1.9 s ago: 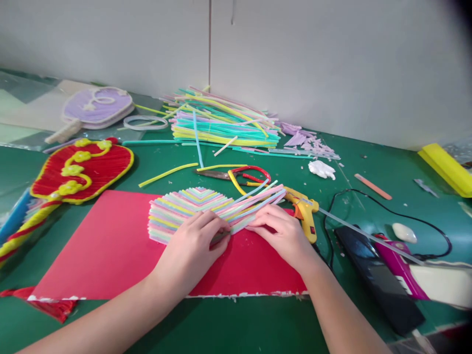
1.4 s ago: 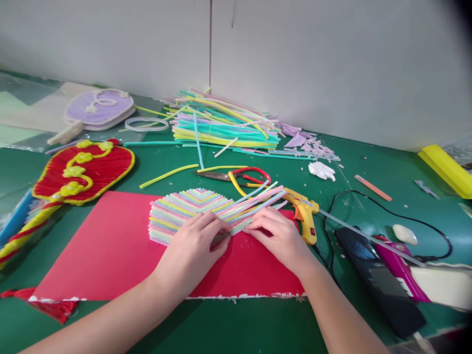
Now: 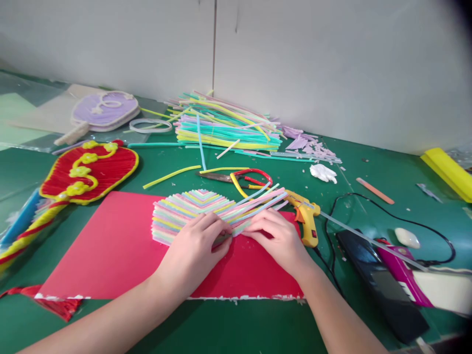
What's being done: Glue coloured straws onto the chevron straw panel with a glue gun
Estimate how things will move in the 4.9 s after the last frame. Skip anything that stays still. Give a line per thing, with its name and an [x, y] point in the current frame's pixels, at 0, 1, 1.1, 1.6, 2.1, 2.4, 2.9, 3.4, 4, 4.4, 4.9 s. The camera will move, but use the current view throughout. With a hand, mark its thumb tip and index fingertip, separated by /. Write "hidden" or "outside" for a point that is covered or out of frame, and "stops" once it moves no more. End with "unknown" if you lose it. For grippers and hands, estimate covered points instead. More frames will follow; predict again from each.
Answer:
pastel chevron straw panel: [204, 206] [213, 212] [213, 216] [213, 215] [206, 203] [207, 203] [206, 202] [205, 203] [198, 204] stops
yellow glue gun: [307, 214] [307, 214] [307, 214] [307, 214] [302, 205] [303, 202] [303, 206] [307, 196] stops
left hand: [227, 234]/[231, 237] [212, 214]/[215, 219] [204, 207]/[208, 210] [204, 207]/[213, 202] [221, 228]/[234, 223] [221, 228]/[235, 223] [220, 228]/[235, 223] [220, 228]/[234, 223] [219, 226]/[233, 221] [219, 226]/[234, 222] [216, 223]/[232, 220]
right hand: [248, 229]/[247, 234] [272, 206]/[268, 209] [271, 207]/[266, 207] [279, 207]/[277, 209] [299, 211]/[306, 204] [302, 207]/[312, 200] [298, 209]/[316, 194] [304, 203]/[318, 190] [262, 207]/[249, 218] [262, 211]/[244, 216] [255, 213]/[250, 223]

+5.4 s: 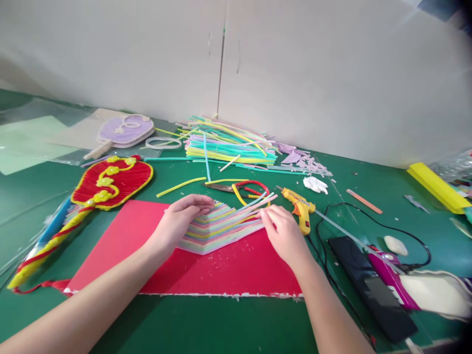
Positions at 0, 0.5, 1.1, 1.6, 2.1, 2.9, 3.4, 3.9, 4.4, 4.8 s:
pastel chevron straw panel: [214, 226] [214, 226] [227, 221] [226, 218] [227, 221] [229, 220] [212, 223] [209, 224] [210, 221] [213, 213]
left hand: [202, 208]/[211, 202] [203, 208]/[212, 203] [234, 247]/[233, 215] [232, 244]/[235, 215] [230, 242]/[235, 216] [229, 240]/[236, 217] [190, 192]/[202, 196] [195, 207]/[195, 205] [188, 200]/[188, 196] [181, 191]/[183, 186]
right hand: [262, 213]/[257, 222] [282, 205]/[275, 208] [238, 232]/[238, 205] [265, 210]/[270, 194] [236, 232]/[235, 206] [240, 223]/[242, 199] [264, 207]/[269, 192] [272, 205]/[276, 193] [303, 214]/[312, 194] [314, 216]/[317, 196]

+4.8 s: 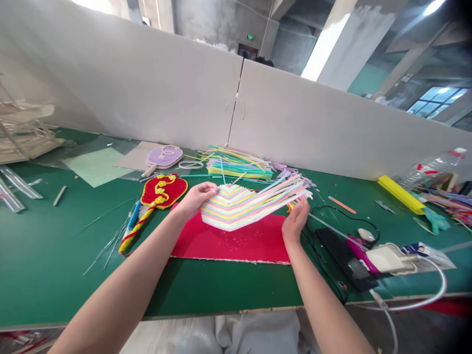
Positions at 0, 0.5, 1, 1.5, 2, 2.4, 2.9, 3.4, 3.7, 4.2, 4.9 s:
pastel chevron straw panel: [236, 206] [236, 204] [237, 205] [235, 217] [235, 214] [234, 217] [235, 217] [237, 215] [236, 211] [233, 211] [231, 206]
left hand: [219, 191]/[216, 190] [219, 191]/[216, 191] [219, 191]/[217, 192] [229, 203]/[223, 200] [228, 200]/[223, 196] [213, 185]/[214, 194] [216, 195]/[215, 196] [219, 201]/[218, 194] [219, 198]/[216, 192] [204, 185]/[209, 191] [210, 188]/[217, 197]
right hand: [299, 205]/[301, 195] [229, 221]/[224, 208] [223, 239]/[224, 250] [270, 227]/[269, 222] [269, 226]/[269, 219] [268, 226]/[268, 218] [267, 223]/[266, 214] [269, 216]/[272, 211] [268, 209]/[270, 211] [251, 219]/[248, 223] [243, 222]/[239, 217]

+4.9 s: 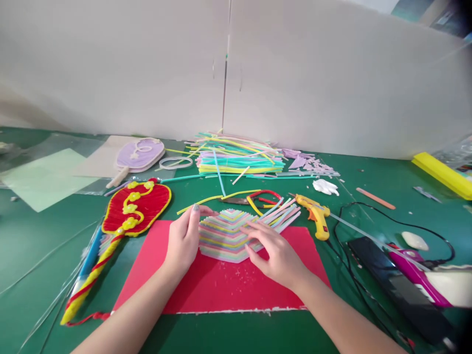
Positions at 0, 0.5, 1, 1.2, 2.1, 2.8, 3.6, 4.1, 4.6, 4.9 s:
yellow straw: [247, 147] [247, 147] [247, 147] [247, 147] [247, 147] [247, 147] [247, 147] [240, 150] [233, 147] [215, 191]
pale pink straw: hidden hidden hidden hidden hidden hidden hidden hidden [235, 141] [181, 199]
left hand: [197, 206]/[211, 213] [199, 208]/[207, 223] [198, 207]/[207, 223] [198, 206]/[207, 222] [227, 229]/[216, 247] [190, 198]/[198, 222] [185, 197]/[197, 220] [187, 197]/[198, 220] [189, 197]/[199, 220] [201, 200]/[204, 196]
right hand: [250, 249]/[245, 242] [253, 230]/[244, 228] [248, 151]/[245, 153] [239, 162]/[240, 164] [243, 196]/[241, 194] [241, 181]/[240, 181] [228, 184]/[231, 184] [249, 157]/[248, 159] [249, 154]/[247, 156] [230, 185]/[231, 188]

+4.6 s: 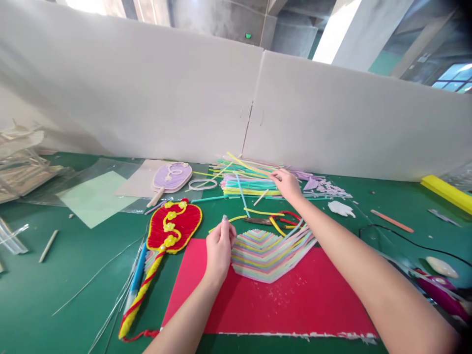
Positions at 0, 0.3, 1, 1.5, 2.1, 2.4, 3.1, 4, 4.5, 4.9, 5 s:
yellow straw: [254, 170] [244, 213] [239, 228] [260, 239] [319, 249] [318, 254] [324, 275] [294, 291] [292, 285] [290, 281] [290, 281]
pale pink straw: [254, 164] [210, 217] [262, 165] [261, 169] stops
left hand: [228, 217]/[234, 237] [239, 219]/[236, 215] [238, 219]/[242, 222] [245, 226]/[249, 227] [250, 234]/[248, 236] [251, 234]/[248, 238] [224, 227]/[223, 237] [226, 244]/[226, 253] outside/[293, 295] outside/[285, 292] outside/[285, 291]
right hand: [270, 176]/[267, 178] [259, 206]/[257, 208] [276, 176]/[274, 176] [276, 241]/[264, 238] [314, 230]/[308, 238] [333, 236]/[335, 235] [313, 264]/[301, 256] [297, 292]/[284, 285] [298, 292]/[286, 284] [295, 289]/[292, 292] [295, 290]/[293, 293]

